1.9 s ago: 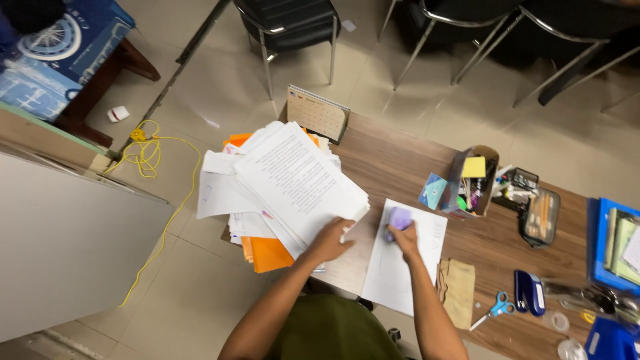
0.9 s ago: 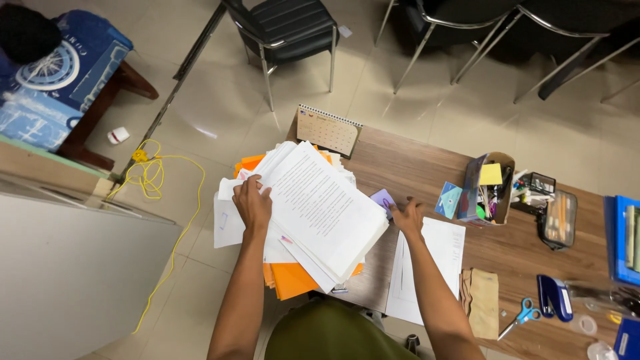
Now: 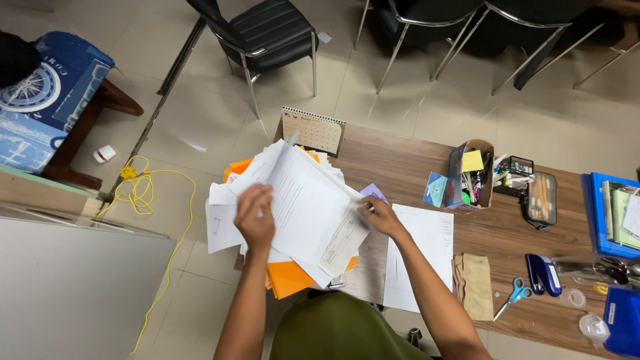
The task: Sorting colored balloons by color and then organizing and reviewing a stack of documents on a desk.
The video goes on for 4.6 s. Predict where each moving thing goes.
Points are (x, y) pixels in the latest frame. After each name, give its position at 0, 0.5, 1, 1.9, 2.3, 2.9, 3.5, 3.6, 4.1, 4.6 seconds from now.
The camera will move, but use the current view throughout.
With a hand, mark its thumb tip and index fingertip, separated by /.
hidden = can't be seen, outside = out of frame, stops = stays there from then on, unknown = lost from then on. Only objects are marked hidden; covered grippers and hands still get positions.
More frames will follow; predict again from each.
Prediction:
bunch of white printed sheets: (305, 203) (329, 202) (329, 198) (390, 217) (486, 273) (483, 306) (466, 269) (468, 270) (468, 260) (465, 271)
mostly blank white form sheet: hidden hidden hidden (313, 219) (347, 222) (343, 226) stops
left hand: (269, 196)/(271, 190) (320, 245)/(334, 232) (277, 236)/(281, 215) (289, 222)/(273, 201) (367, 245)/(367, 230) (448, 291)/(443, 282) (444, 278)/(426, 254) (448, 281)/(432, 256) (447, 279)/(441, 253) (466, 285)/(465, 265)
right hand: (357, 210)/(361, 204) (340, 213)/(338, 211) (338, 189)/(335, 190) (438, 217)/(437, 212) (540, 266)/(535, 260) (511, 256)/(521, 252) (479, 298)/(495, 276) (476, 296)/(495, 273) (482, 298)/(487, 270) (472, 295)/(473, 269)

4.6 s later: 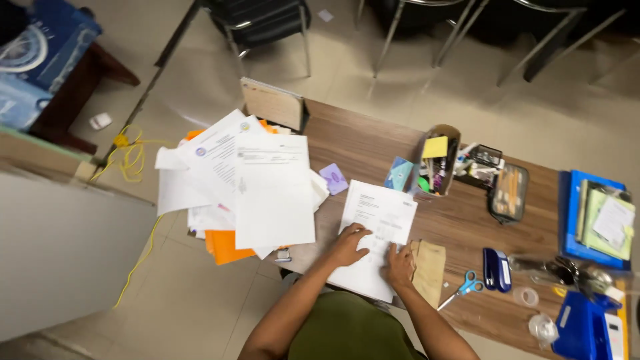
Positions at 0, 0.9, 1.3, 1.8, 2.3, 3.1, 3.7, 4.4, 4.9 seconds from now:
mostly blank white form sheet: (274, 190) (283, 196) (273, 188) (339, 233) (379, 249) stops
letterhead sheet with two round seals: (215, 160) (215, 160) (215, 160) (215, 160) (215, 160) (255, 187) (269, 184) (265, 207) (339, 257)
left hand: (367, 253)/(371, 234) (244, 212)/(236, 200) (230, 210)/(230, 200) (306, 243)/(306, 231) (354, 256)/(350, 242) (275, 213)/(268, 200) (220, 174)/(199, 148) (232, 181)/(237, 177) (310, 212)/(312, 208)
right hand: (386, 268)/(392, 243) (297, 227)/(306, 216) (295, 226)/(298, 218) (358, 263)/(359, 259) (393, 279)/(395, 281) (386, 270)/(405, 256) (346, 270)/(364, 268) (338, 262)/(358, 261) (368, 255)/(372, 252)

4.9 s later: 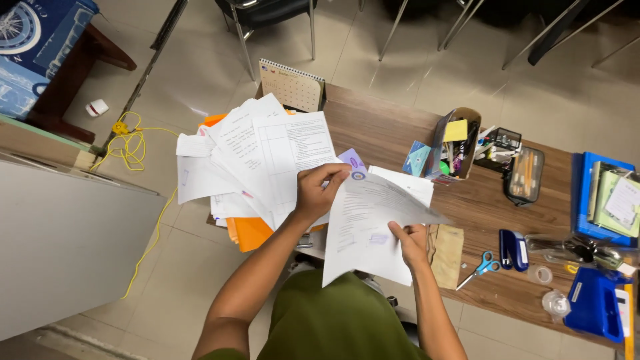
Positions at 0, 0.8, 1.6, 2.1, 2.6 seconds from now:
letterhead sheet with two round seals: (372, 222) (407, 218) (386, 212) stops
stamped sheet with printed table: (297, 160) (297, 160) (297, 178) (298, 162) (387, 244)
left hand: (348, 175)/(351, 170) (370, 222)/(362, 207) (284, 202)/(264, 184) (277, 183)/(273, 178) (320, 228)/(323, 230)
right hand: (390, 224)/(392, 221) (417, 241)/(428, 229) (374, 223)/(375, 214) (348, 209)/(347, 207) (415, 200)/(363, 199)

